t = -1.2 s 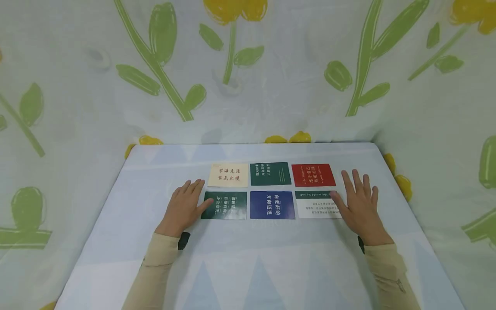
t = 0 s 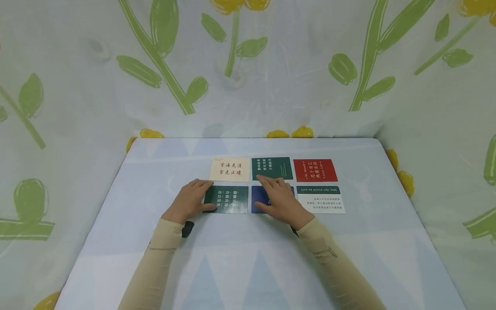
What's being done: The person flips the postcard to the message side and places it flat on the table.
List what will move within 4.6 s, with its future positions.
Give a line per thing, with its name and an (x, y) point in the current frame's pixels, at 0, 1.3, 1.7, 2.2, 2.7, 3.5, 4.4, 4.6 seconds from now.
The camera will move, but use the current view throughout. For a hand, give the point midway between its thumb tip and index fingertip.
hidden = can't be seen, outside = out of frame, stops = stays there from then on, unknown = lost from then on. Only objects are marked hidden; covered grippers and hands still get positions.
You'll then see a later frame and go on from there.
right hand: (254, 191) (240, 195) (240, 194) (242, 190) (244, 197) (245, 198) (243, 202) (242, 204)

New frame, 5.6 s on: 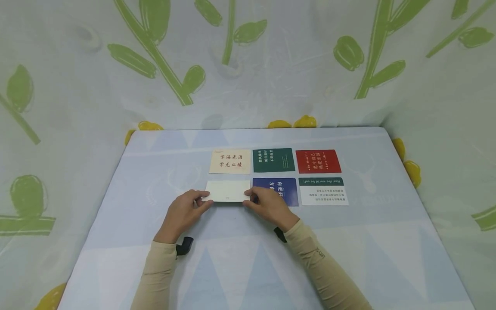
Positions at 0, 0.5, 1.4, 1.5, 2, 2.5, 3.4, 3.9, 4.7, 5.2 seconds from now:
left hand: (208, 200) (210, 201) (210, 201) (210, 201) (208, 199) (216, 194) (240, 187) (253, 186) (259, 190) (258, 191)
right hand: (242, 201) (243, 200) (243, 202) (243, 201) (243, 200) (254, 194) (284, 188) (294, 188) (293, 190) (288, 188)

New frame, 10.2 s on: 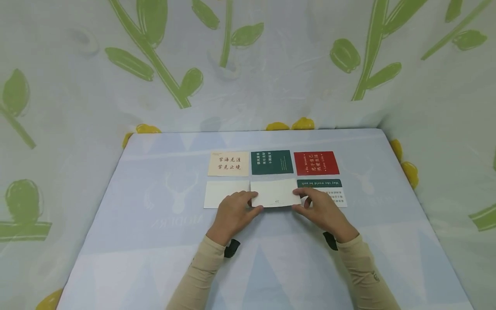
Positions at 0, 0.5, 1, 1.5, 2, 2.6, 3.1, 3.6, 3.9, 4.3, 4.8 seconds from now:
left hand: (258, 203) (258, 204) (258, 203) (258, 201) (258, 201) (258, 199) (267, 192) (289, 187) (298, 189) (305, 189) (305, 189)
right hand: (293, 204) (293, 206) (292, 204) (291, 202) (290, 203) (290, 204) (310, 197) (338, 203) (349, 206) (361, 199) (358, 196)

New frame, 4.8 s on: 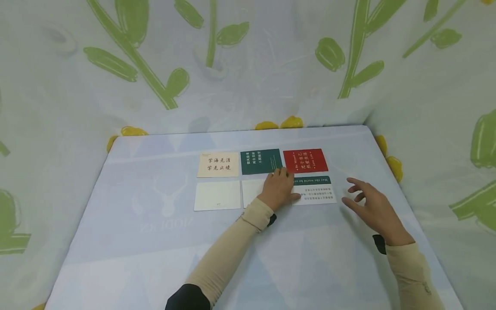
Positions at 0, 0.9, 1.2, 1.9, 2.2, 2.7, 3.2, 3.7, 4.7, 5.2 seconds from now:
left hand: (295, 187) (295, 187) (296, 187) (296, 181) (301, 188) (302, 193) (305, 192) (303, 196) (298, 200) (296, 201)
right hand: (346, 192) (327, 184) (325, 187) (334, 186) (337, 188) (339, 192) (338, 187) (337, 192) (329, 197) (327, 197)

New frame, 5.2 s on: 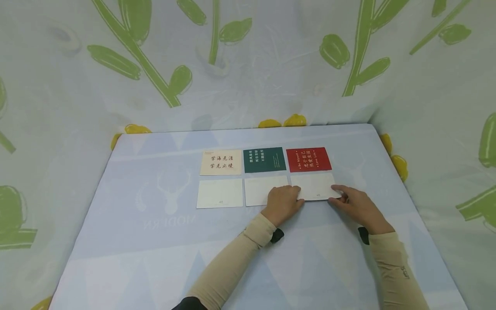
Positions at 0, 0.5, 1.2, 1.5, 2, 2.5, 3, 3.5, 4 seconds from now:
left hand: (299, 200) (289, 189) (214, 162) (204, 159) stops
right hand: (331, 196) (331, 196) (317, 178) (293, 177) (267, 171) (245, 162) (236, 157) (231, 158) (231, 159)

